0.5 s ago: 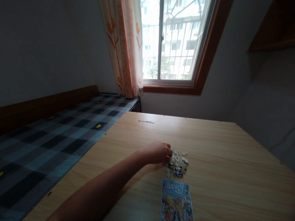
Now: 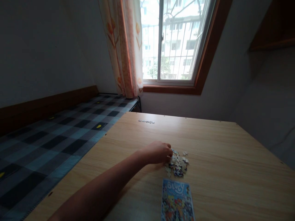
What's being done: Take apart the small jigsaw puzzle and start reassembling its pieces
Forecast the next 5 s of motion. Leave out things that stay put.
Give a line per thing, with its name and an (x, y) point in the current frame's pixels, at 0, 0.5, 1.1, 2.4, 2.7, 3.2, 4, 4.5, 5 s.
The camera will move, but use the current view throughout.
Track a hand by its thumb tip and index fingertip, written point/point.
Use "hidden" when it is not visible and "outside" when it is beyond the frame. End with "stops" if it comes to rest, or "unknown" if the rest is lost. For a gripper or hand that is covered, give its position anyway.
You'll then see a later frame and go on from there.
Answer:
small jigsaw piece: hidden hidden (167, 141) (138, 124) stops
small jigsaw piece: hidden hidden hidden hidden hidden hidden hidden (189, 165) (183, 143)
left hand: (168, 160)/(167, 160) (169, 160)/(167, 159) (165, 142)/(166, 142) (137, 127)/(136, 121) (137, 127)/(138, 124) (137, 127)/(138, 124) (138, 126)/(136, 120) (137, 126)/(135, 121) (140, 124)/(141, 122)

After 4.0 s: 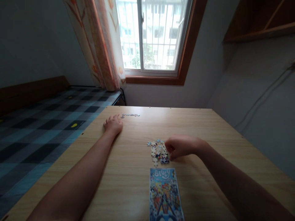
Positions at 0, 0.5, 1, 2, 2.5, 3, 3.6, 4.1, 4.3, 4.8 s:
small jigsaw piece: hidden (173, 153) (168, 133) (159, 134) (140, 126) (125, 121) (125, 118) stops
left hand: (121, 121)/(118, 115) (120, 121)/(118, 116) (123, 119)/(124, 116) (157, 138)/(163, 137) (136, 128)/(135, 129) (127, 126)/(125, 125) (126, 123)/(125, 121) (127, 123)/(125, 120) (127, 123)/(125, 120) (140, 127)/(135, 132)
right hand: (174, 159)/(172, 155) (178, 156)/(179, 153) (170, 134)/(168, 133) (172, 129)/(167, 124) (172, 130)/(167, 131) (171, 132)/(167, 132) (171, 132)/(167, 133) (171, 132)/(167, 133) (171, 132)/(167, 133) (167, 136)/(164, 133)

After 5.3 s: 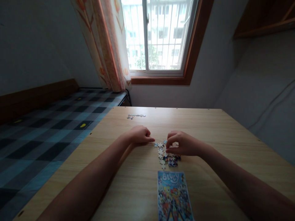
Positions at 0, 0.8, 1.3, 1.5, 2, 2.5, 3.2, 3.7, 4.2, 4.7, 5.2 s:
dark blue and white jigsaw piece: hidden (166, 145) (171, 137) stops
light blue jigsaw piece: hidden hidden hidden hidden hidden hidden hidden (178, 140) (183, 132) (181, 129) (169, 126)
right hand: (167, 152)/(168, 151) (167, 147)/(168, 147) (173, 135)/(172, 132) (168, 156)/(164, 158) (176, 163)/(169, 167) (176, 164)/(169, 164) (177, 165)/(174, 164) (178, 142)/(177, 141) (184, 130)/(182, 130) (182, 130)/(182, 133) (172, 133)/(167, 129)

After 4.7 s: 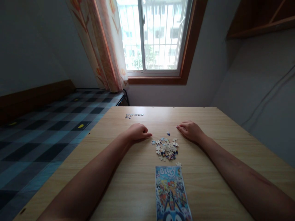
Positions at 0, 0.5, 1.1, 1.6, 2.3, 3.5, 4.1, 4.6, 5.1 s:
light blue jigsaw piece: (177, 126) (166, 124) (164, 124) (164, 124) (164, 124) hidden hidden hidden (131, 119)
left hand: (152, 135)/(142, 138) (152, 135)/(143, 137) (151, 135)/(143, 137) (151, 134)/(144, 137) (151, 133)/(144, 136) (164, 128)/(167, 124) (137, 125)/(136, 125) (135, 125)/(134, 125) (134, 123)/(132, 119)
right hand: (178, 127)/(178, 130) (168, 131)/(164, 127) (171, 147)/(172, 145) (178, 158)/(175, 157) (173, 128)/(171, 128) (174, 127)/(173, 129) (175, 128)/(171, 128) stops

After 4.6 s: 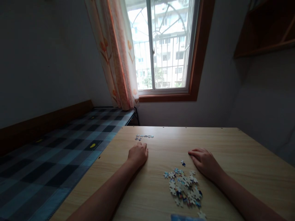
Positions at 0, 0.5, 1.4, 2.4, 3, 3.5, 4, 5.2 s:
small jigsaw piece: hidden hidden (176, 148) (154, 140) stops
left hand: (147, 148)/(145, 148) (145, 145)/(144, 140) (149, 146)/(149, 142) (153, 148)/(150, 143) stops
right hand: (192, 156)/(187, 154) (192, 156)/(187, 154) (180, 154)/(176, 149) (156, 143)/(154, 141) (155, 146)/(152, 142) stops

